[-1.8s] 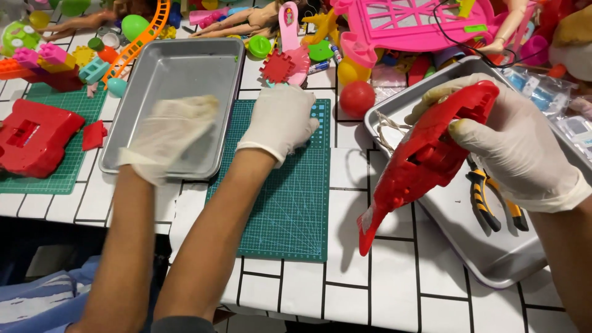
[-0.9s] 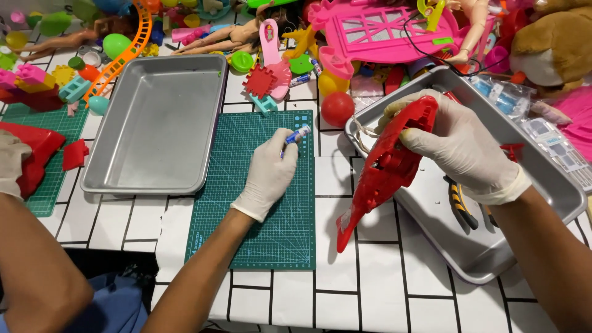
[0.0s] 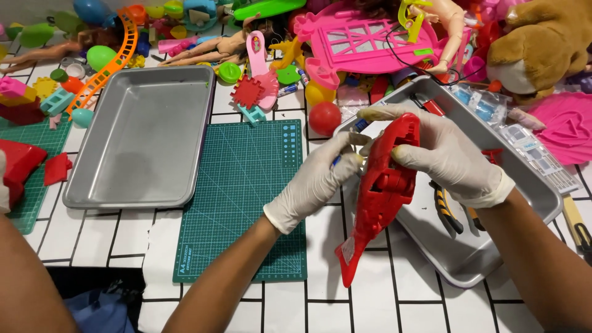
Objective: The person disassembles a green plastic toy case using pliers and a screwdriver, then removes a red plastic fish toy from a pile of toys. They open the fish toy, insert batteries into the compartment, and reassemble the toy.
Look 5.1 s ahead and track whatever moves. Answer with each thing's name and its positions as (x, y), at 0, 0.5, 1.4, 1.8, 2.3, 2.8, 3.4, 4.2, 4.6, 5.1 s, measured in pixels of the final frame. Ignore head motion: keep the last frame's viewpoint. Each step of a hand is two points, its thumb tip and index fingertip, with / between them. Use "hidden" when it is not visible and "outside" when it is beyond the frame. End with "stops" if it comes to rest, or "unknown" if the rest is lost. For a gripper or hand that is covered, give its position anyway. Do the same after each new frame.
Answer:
red plastic fish toy: (382, 190) (381, 175) (390, 200) (390, 189) (391, 187) (388, 179) (360, 150) (320, 143) (319, 149) (334, 177)
blue and white AA battery: (361, 125) (376, 108) (466, 189) (477, 169) (460, 192) (412, 154) (366, 118) (294, 91) (301, 104) (327, 136)
blue and white AA battery: (337, 162) hidden hidden hidden hidden hidden hidden hidden (362, 162) (556, 30)
left hand: (361, 157)/(372, 142) (388, 204)/(381, 184) (397, 240)/(408, 167) (399, 235)/(400, 154) (402, 230)/(405, 159) (406, 218)/(403, 181) (375, 174)/(391, 146) (330, 145)/(346, 136) (333, 159)/(346, 132) (352, 185)/(363, 183)
right hand: (388, 151)/(366, 116) (392, 146)/(377, 97) (458, 204)/(492, 183) (477, 176)/(491, 150) (456, 207)/(486, 180) (411, 185)/(412, 159) (396, 173)/(400, 159) (362, 174)/(362, 156) (376, 161)/(369, 145) (531, 50)/(533, 41)

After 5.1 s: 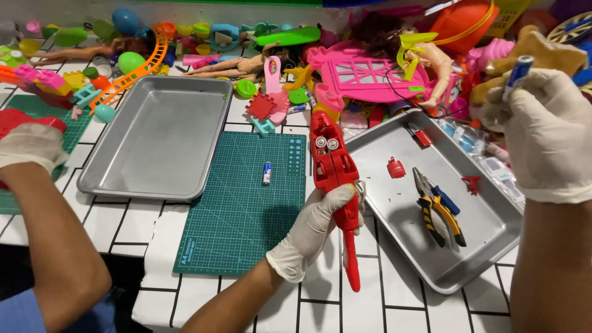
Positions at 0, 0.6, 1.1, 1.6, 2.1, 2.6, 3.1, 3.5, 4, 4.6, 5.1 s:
red plastic fish toy: (336, 180) (416, 251) (491, 306) (516, 322) (445, 275) (379, 245) (269, 212) (258, 204) (294, 212) (363, 183) (353, 189)
blue and white AA battery: (333, 144) (431, 221) (442, 229) (455, 239) (469, 251) (358, 216) (277, 191) (258, 185) (300, 192) (378, 157) (365, 166)
blue and white AA battery: (517, 80) (499, 228) (488, 231) (478, 233) (470, 235) (360, 202) (279, 178) (260, 173) (301, 179) (382, 145) (366, 155)
small red battery cover: (396, 168) (396, 168) (396, 168) (396, 168) (396, 168) (396, 168) (396, 168) (396, 168) (401, 164) (421, 135) (395, 145)
left hand: (352, 187)/(360, 189) (436, 274)/(431, 253) outside/(501, 315) outside (480, 314)/(452, 260) (397, 269)/(389, 235) (275, 230)/(279, 216) (260, 216)/(272, 194) (298, 219)/(302, 207) (370, 187)/(365, 175) (360, 192)/(352, 184)
right hand: (499, 93)/(501, 86) (473, 228)/(499, 208) outside outside (512, 253)/(508, 193) (384, 214)/(373, 164) (354, 151)/(348, 144) (425, 189)/(423, 182) (399, 167)/(392, 158) (418, 146)/(419, 123) (399, 154)/(394, 123)

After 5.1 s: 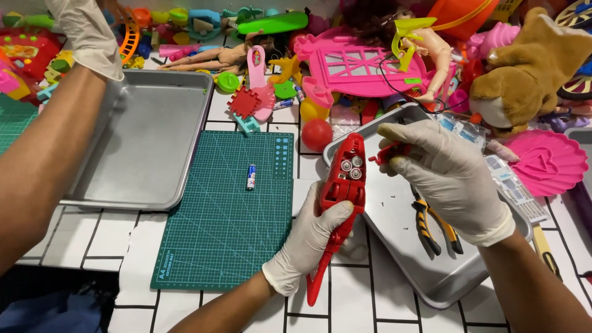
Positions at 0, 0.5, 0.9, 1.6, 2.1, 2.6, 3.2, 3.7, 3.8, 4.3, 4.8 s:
red plastic fish toy: (342, 199) (343, 205) (339, 201) (346, 207) (349, 215) (347, 219) (350, 208) (348, 203) (347, 203) (346, 204) (343, 201)
blue and white AA battery: (355, 174) (360, 177) (351, 170) (366, 178) (371, 186) (373, 188) hidden hidden hidden hidden hidden
small red battery cover: (388, 154) (367, 162) (370, 163) (375, 165) (382, 173) (388, 172) (352, 174) (346, 173) (347, 173) (349, 174) (341, 176)
left hand: (349, 204)/(342, 191) (352, 205)/(347, 191) (347, 198)/(349, 193) (355, 206)/(354, 201) (353, 208)/(365, 225) (355, 212)/(356, 233) (364, 216)/(341, 195) (365, 214)/(334, 196) (366, 214)/(336, 194) (366, 213)/(333, 192) (362, 214)/(331, 189)
right hand: (392, 164)/(387, 129) (366, 167)/(364, 159) (368, 175)/(354, 159) (381, 172)/(369, 147) (389, 177)/(375, 143) (395, 177)/(382, 138) (356, 179)/(361, 153) (345, 175)/(350, 159) (346, 172)/(351, 158) (343, 175)/(352, 162) (346, 186)/(347, 160)

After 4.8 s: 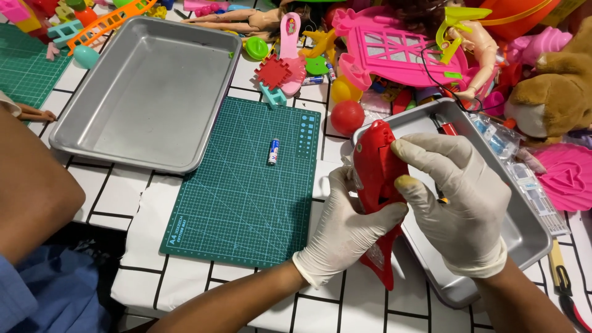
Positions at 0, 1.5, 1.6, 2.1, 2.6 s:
red plastic fish toy: (379, 190) (391, 202) stops
small red battery cover: (393, 163) (415, 166) (416, 166) (413, 170) (411, 171)
left hand: (403, 206)/(364, 176) (404, 217)/(375, 180) (402, 218)/(376, 180) (404, 223)/(378, 182) (404, 223)/(374, 180)
right hand: (398, 174)/(404, 146) (425, 162)/(426, 137) (428, 161)/(426, 141) (419, 157)/(423, 145) (414, 167)/(424, 144)

